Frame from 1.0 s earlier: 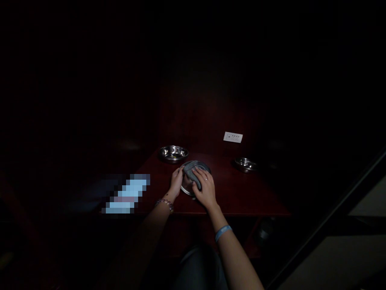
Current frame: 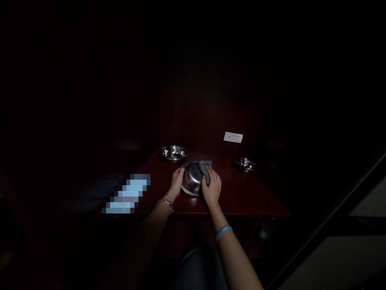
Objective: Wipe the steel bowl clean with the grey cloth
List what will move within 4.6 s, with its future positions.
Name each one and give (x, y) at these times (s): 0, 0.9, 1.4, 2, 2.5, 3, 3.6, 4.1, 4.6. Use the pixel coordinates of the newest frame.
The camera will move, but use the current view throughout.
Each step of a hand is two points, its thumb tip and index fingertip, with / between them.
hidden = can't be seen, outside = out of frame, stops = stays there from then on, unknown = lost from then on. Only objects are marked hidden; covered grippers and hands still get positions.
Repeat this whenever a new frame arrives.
grey cloth: (205, 169) (213, 172) (213, 172) (213, 172) (213, 171) (210, 169) (198, 172) (194, 173) (190, 174)
left hand: (185, 169)/(187, 171) (185, 168)/(187, 171) (185, 168)/(187, 170) (185, 168)/(188, 170) (186, 169)/(188, 170) (186, 168)/(188, 170) (186, 168)/(188, 170) (185, 168)/(187, 170) (175, 164)/(188, 168)
right hand: (205, 177)/(207, 168) (212, 176)/(213, 172) (212, 176)/(213, 172) (212, 177)/(213, 171) (212, 177)/(213, 170) (209, 177)/(211, 168) (201, 181)/(197, 171) (196, 184)/(193, 172) (192, 188)/(187, 174)

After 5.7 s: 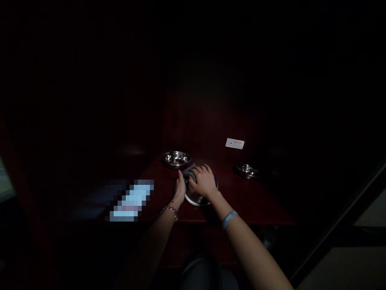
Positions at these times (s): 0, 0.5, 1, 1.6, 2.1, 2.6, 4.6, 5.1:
deep steel bowl: (200, 188) (200, 188) (200, 188) (200, 188) (199, 183) (198, 181) (193, 180) (193, 180)
grey cloth: (190, 173) (198, 170) (213, 172) (219, 185) (215, 188) (210, 189) (203, 178) (201, 177)
right hand: (190, 177)/(189, 172) (199, 170)/(199, 168) (214, 174)/(213, 172) (217, 189)/(219, 181) (211, 194)/(213, 184) (209, 199)/(209, 186) (202, 187)/(203, 175) (202, 187)/(202, 175)

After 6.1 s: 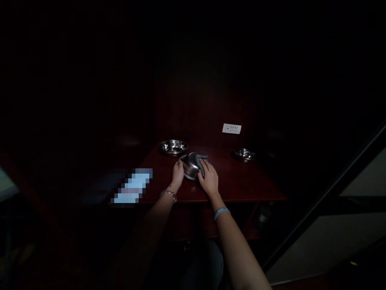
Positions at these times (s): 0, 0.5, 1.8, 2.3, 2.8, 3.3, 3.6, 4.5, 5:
deep steel bowl: (193, 166) (193, 167) (195, 167) (195, 168) (196, 168) (194, 168) (193, 169) (201, 170) (200, 171)
grey cloth: (201, 163) (202, 166) (205, 166) (204, 166) (204, 165) (200, 164) (198, 163) (217, 166) (209, 165)
right hand: (200, 171)/(200, 160) (199, 176)/(202, 163) (201, 176)/(203, 162) (200, 175)/(202, 161) (201, 174)/(202, 161) (198, 171)/(198, 160) (196, 170)/(195, 159) (218, 168)/(216, 164) (204, 171)/(208, 160)

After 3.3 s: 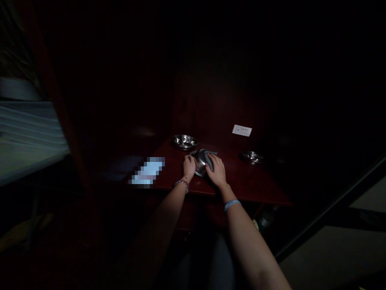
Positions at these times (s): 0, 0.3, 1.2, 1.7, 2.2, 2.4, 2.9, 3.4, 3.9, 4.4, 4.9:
deep steel bowl: (202, 162) (201, 163) (208, 165) (207, 166) (208, 168) (207, 166) (208, 165) (208, 167) (206, 163) stops
grey cloth: (209, 158) (207, 157) (224, 163) (217, 160) (207, 159) (221, 161) (225, 162) (202, 162) (224, 167) (227, 168) (227, 169)
right hand: (206, 165)/(207, 155) (205, 163)/(204, 153) (226, 165)/(224, 161) (212, 165)/(216, 156) (204, 168)/(202, 157) (217, 165)/(218, 157) (221, 166)/(225, 160) (200, 170)/(198, 159) (223, 168)/(224, 167) (226, 165)/(221, 166) (225, 166)/(221, 167)

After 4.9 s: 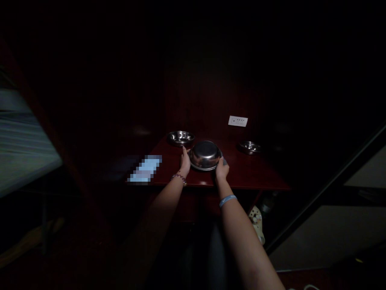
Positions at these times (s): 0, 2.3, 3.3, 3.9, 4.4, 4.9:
grey cloth: (224, 161) (202, 153) (221, 158) (214, 158) (215, 156) (212, 156)
right hand: (222, 158)/(218, 159) (200, 161)/(199, 150) (219, 158)/(222, 156) (208, 158)/(216, 155) (207, 159)/(217, 155) (201, 166)/(214, 156)

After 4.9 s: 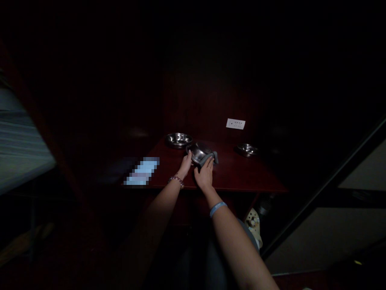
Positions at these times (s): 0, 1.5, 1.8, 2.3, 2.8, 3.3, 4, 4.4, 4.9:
deep steel bowl: (200, 155) (202, 158) (204, 160) (201, 161) (202, 160) (199, 155) (200, 155) (201, 157) (209, 156)
grey cloth: (209, 159) (199, 155) (195, 155) (210, 152) (221, 159) (221, 162) (217, 161) (215, 161) (220, 164)
left hand: (191, 151)/(196, 158) (190, 151)/(194, 153) (192, 153)/(194, 156) (189, 150)/(194, 154) (187, 150)/(193, 154) (181, 150)/(187, 151) (183, 149)/(189, 150) (185, 150)/(189, 150) (193, 151)/(198, 155)
right hand: (198, 169)/(211, 158) (191, 168)/(197, 153) (189, 167)/(191, 154) (205, 160)/(209, 151) (220, 159)/(219, 159) (228, 161)/(221, 160) (219, 157)/(213, 154) (215, 158)/(210, 159) (221, 162)/(218, 156)

